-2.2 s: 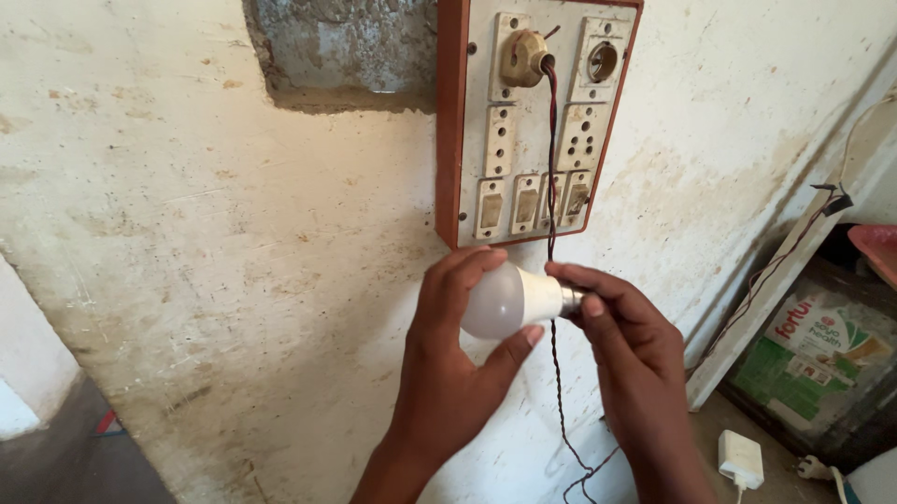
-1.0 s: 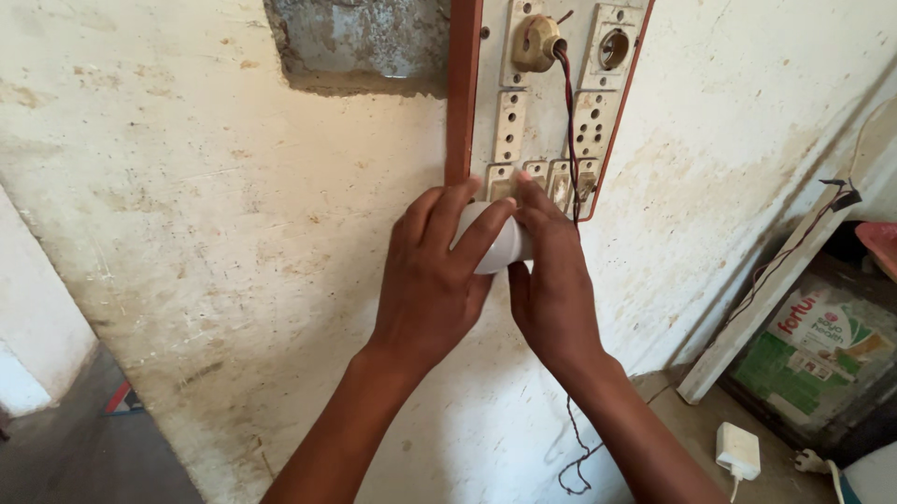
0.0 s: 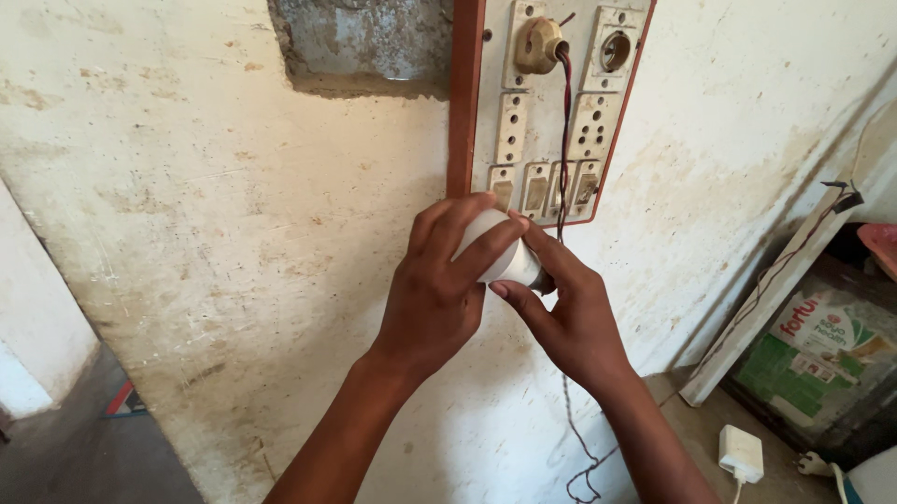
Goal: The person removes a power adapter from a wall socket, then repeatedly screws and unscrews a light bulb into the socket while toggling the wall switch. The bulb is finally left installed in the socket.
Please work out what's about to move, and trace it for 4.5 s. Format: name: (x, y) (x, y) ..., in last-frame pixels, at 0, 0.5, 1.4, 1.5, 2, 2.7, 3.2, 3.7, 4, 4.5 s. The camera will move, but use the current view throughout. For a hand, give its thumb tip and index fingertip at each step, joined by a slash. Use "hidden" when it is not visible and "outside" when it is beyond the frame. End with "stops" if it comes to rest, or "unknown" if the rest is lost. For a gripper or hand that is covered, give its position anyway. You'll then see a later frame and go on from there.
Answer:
white LED light bulb: (502, 252) (528, 246) (697, 168) (692, 167) (708, 107) (737, 60) (724, 20) outside outside outside
left hand: (476, 270)/(517, 220) (541, 288)/(527, 198) (560, 228)/(562, 178) (560, 224)/(561, 179) (554, 208)/(555, 167) (592, 79)/(600, 57) (654, 37)/outside (633, 12)/outside (634, 15)/outside outside
right hand: (500, 286)/(519, 222) (534, 282)/(555, 213) (644, 182)/(756, 146) (638, 180)/(743, 143) (642, 133)/(768, 90) (676, 89)/(798, 34) (652, 100)/outside (609, 28)/(612, 33) (620, 38)/(620, 50) (615, 93)/(614, 35)

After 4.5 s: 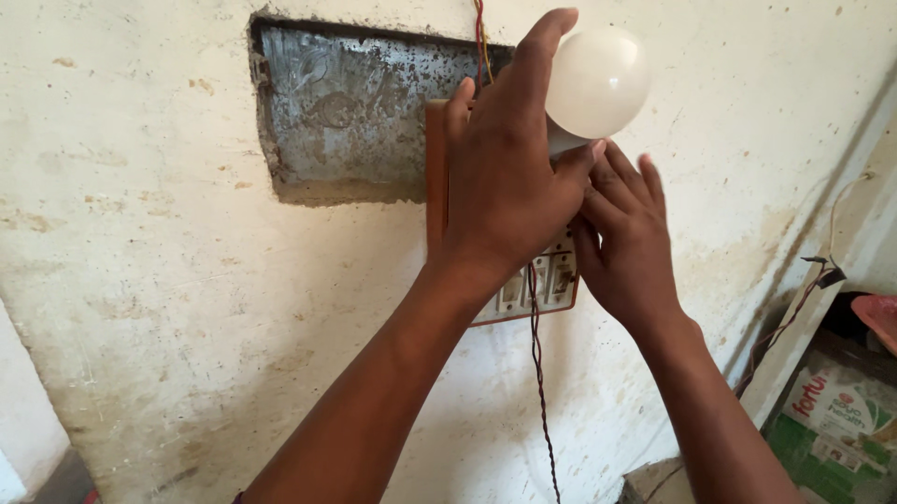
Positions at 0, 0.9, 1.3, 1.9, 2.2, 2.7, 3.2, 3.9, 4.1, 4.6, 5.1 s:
white LED light bulb: (593, 88) (660, 182) (660, 194) (640, 202) (625, 209) (635, 200) (634, 201) (633, 214) (655, 251) (615, 319) (604, 344)
left hand: (601, 143)/(568, 13) (595, 235)/(594, 160) (494, 245)/(472, 203) (500, 263)/(504, 230) (522, 273)/(528, 247) (527, 280)/(530, 256) (528, 283)/(533, 257) (526, 288)/(531, 262) (521, 298)/(527, 274) (636, 380)/(592, 305) (592, 393)/(593, 340)
right hand: (579, 210)/(572, 166) (642, 215)/(721, 154) (645, 236)/(720, 175) (626, 252)/(685, 193) (620, 257)/(642, 199) (630, 253)/(661, 171) (626, 254)/(649, 175) (624, 274)/(653, 204) (626, 303)/(704, 240) (591, 384)/(650, 295) (686, 337)/(648, 293)

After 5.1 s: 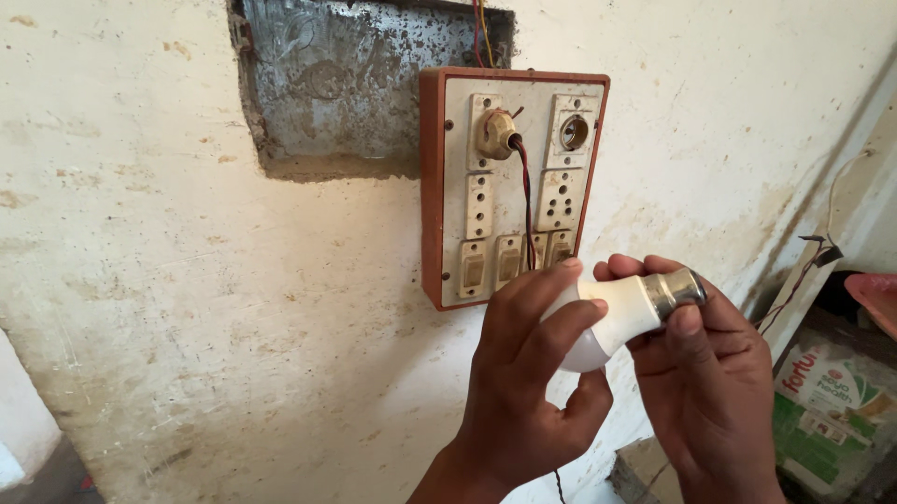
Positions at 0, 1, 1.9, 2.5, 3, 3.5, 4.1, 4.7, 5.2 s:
white LED light bulb: (605, 316) (612, 339) (624, 376) (627, 383) (633, 380) (615, 380) (594, 362) (570, 362) (570, 368)
left hand: (592, 367)/(596, 313) (618, 390)/(586, 327) (624, 420)/(601, 340) (660, 412)/(605, 332) (671, 464)/(606, 352) (641, 418)/(588, 348) (590, 357)/(568, 324) (583, 382)/(540, 321) (572, 369)/(552, 324)
right hand: (692, 307)/(651, 262) (736, 294)/(684, 271) (729, 258)/(699, 280) (710, 290)/(699, 294) (711, 286)/(692, 287) (717, 292)/(656, 275) (685, 274)/(658, 267) (650, 298)/(624, 349) (673, 309)/(649, 363)

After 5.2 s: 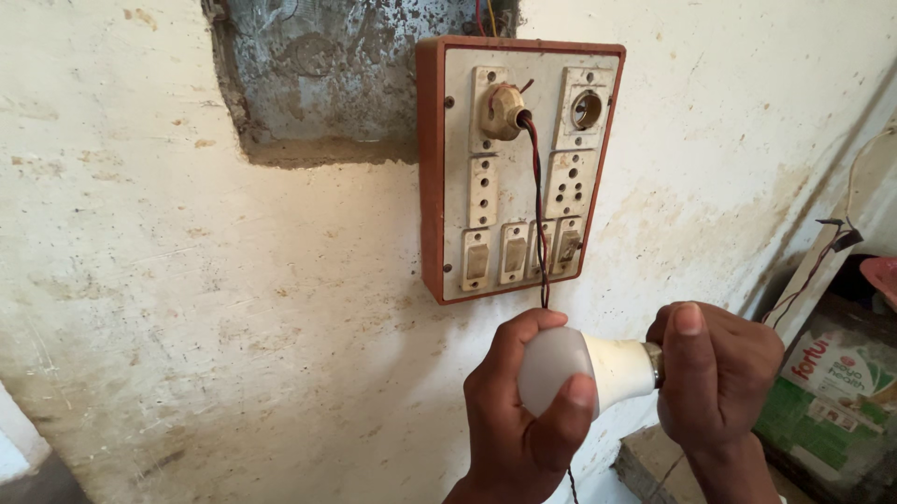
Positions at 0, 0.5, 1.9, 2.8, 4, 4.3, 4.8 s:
white LED light bulb: (579, 371) (595, 324) (602, 364) (618, 288) (698, 135) (688, 126) (682, 120)
left hand: (582, 375)/(559, 321) (613, 369)/(546, 284) (586, 356)/(597, 344) (575, 305)/(578, 266) (546, 291)/(548, 259) stops
right hand: (696, 307)/(666, 364) (634, 325)/(638, 271) (675, 321)/(619, 288) (599, 339)/(608, 261) (661, 193)/(742, 98) (659, 186)/(731, 92) (653, 179)/(703, 75)

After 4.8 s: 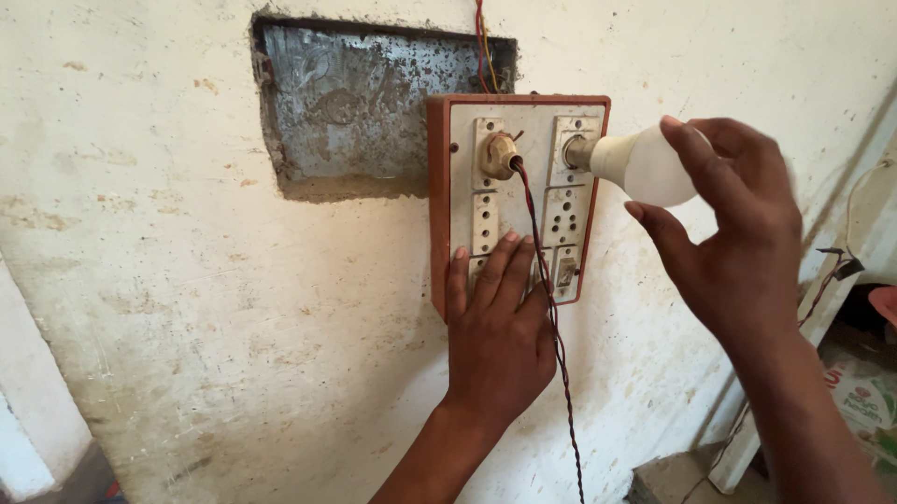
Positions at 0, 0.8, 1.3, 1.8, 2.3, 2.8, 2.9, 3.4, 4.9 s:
white LED light bulb: (646, 164) (634, 179) (634, 177) (626, 176) (642, 164) (627, 173) (626, 179) (629, 184) (650, 173)
left hand: (541, 314)/(544, 286) (541, 316)/(545, 285) (540, 316)/(545, 284) (540, 317)/(545, 282) (539, 314)/(544, 281) (539, 315)/(541, 279) (537, 310)/(541, 275) (606, 283)/(626, 249) (640, 202)/(706, 153)
right hand: (628, 212)/(657, 129) (610, 225)/(628, 153) (606, 219)/(629, 147) (597, 213)/(631, 128) (627, 221)/(639, 120) (594, 208)/(643, 132) (593, 215)/(648, 133) (601, 230)/(674, 139) (569, 266)/(574, 231)

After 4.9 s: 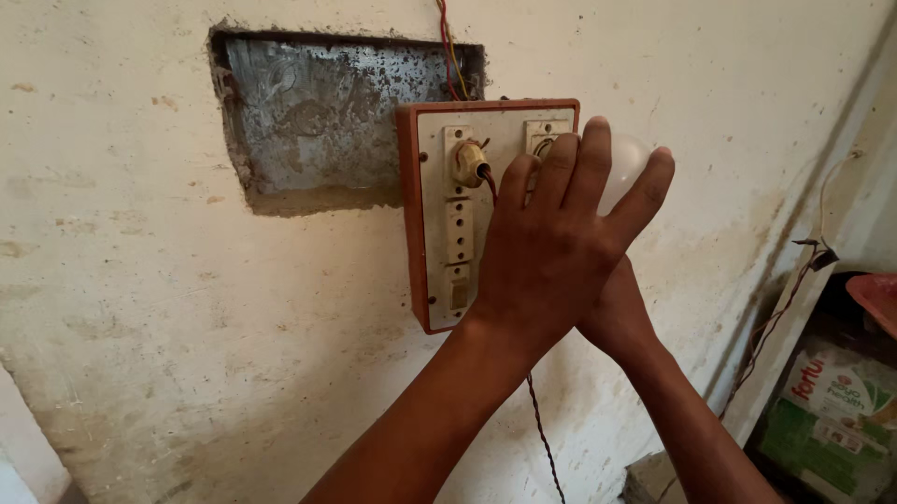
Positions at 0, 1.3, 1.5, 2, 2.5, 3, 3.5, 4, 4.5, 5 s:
white LED light bulb: (608, 171) (614, 160) (596, 159) (591, 148) (593, 156) (596, 156) (591, 163) (609, 181) (608, 195) (605, 172)
left hand: (601, 200)/(659, 148) (644, 201)/(618, 116) (636, 197)/(604, 104) (634, 192)/(593, 89) (636, 199)/(596, 98) (636, 201)/(606, 98) (620, 210)/(607, 102) (611, 217)/(620, 106) (506, 258)/(509, 202) (460, 282)/(446, 241)
right hand: (541, 265)/(546, 230) (526, 280)/(546, 218) (523, 281)/(561, 198) (499, 266)/(537, 201) (496, 257)/(555, 176) (501, 256)/(545, 184) (514, 262)/(572, 183) (579, 233)/(606, 171) (593, 239)/(635, 183) (598, 214)/(625, 162)

